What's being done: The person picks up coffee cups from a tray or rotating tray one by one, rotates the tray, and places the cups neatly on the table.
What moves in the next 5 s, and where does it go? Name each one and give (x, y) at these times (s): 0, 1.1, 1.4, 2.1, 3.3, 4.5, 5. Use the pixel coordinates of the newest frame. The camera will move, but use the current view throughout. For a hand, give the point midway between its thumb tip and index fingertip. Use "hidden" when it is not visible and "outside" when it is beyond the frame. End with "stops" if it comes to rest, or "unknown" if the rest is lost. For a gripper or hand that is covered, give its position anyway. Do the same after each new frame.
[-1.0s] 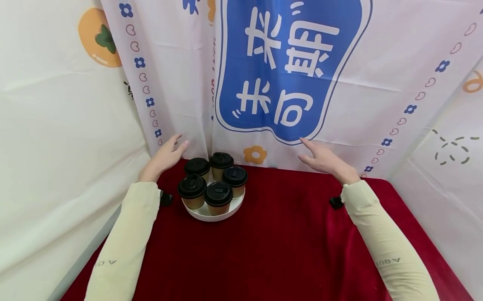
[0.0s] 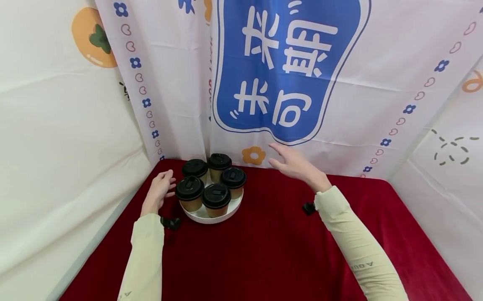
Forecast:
brown paper coffee cup with black lid: (233, 182) (233, 182) (233, 182) (233, 182) (232, 181) (244, 175) (259, 175)
left hand: (165, 170) (174, 182) (175, 183) (176, 183) stops
right hand: (262, 153) (239, 166) (238, 169) (226, 174) (222, 178) (236, 171) (251, 170)

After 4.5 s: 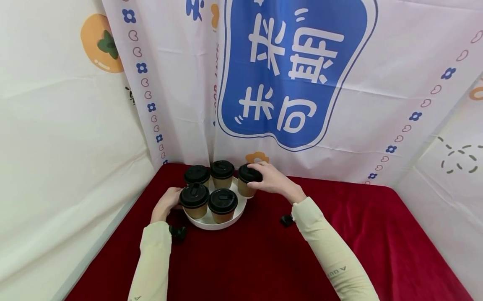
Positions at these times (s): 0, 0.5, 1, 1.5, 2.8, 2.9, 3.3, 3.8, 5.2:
brown paper coffee cup with black lid: (248, 181) (263, 180) (289, 181) (315, 186) (370, 194) (372, 195) (379, 199) (379, 202) (379, 203)
right hand: (241, 176) (256, 175) (282, 176) (308, 179) (363, 186) (366, 187) (372, 191) (373, 195) (367, 182)

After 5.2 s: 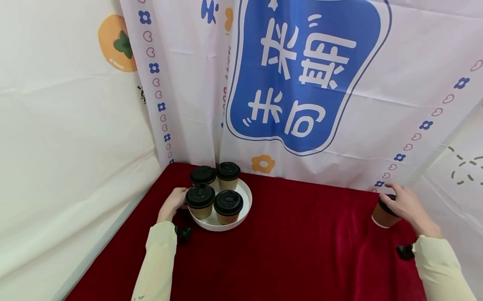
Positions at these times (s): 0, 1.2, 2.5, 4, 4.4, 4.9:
right hand: (374, 189) (328, 181) (270, 180) (246, 191) stops

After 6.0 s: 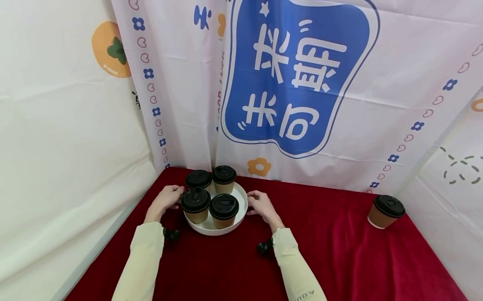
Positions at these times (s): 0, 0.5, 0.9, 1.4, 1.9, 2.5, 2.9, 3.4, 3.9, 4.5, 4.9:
left hand: (179, 190) (174, 180) (177, 175) (190, 185) (203, 208) (207, 227) (210, 231) (208, 230) (209, 231) (202, 230) (196, 228)

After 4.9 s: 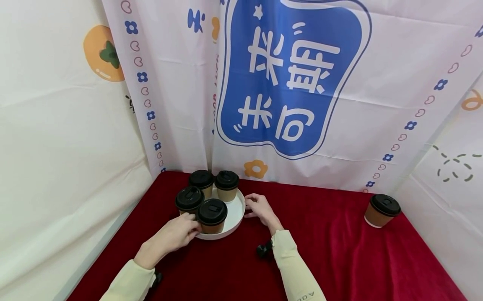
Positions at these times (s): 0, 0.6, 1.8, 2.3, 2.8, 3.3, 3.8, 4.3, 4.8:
left hand: (193, 233) (203, 239) (226, 236) (223, 235) (215, 236) (213, 234) (210, 235) (228, 229) (227, 230)

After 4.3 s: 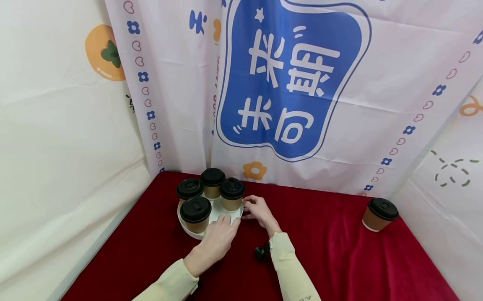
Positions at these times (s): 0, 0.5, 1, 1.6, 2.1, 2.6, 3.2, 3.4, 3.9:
left hand: (226, 230) (225, 231) (222, 233) (214, 235) (209, 235) (211, 234) (217, 208) (209, 197) (185, 179)

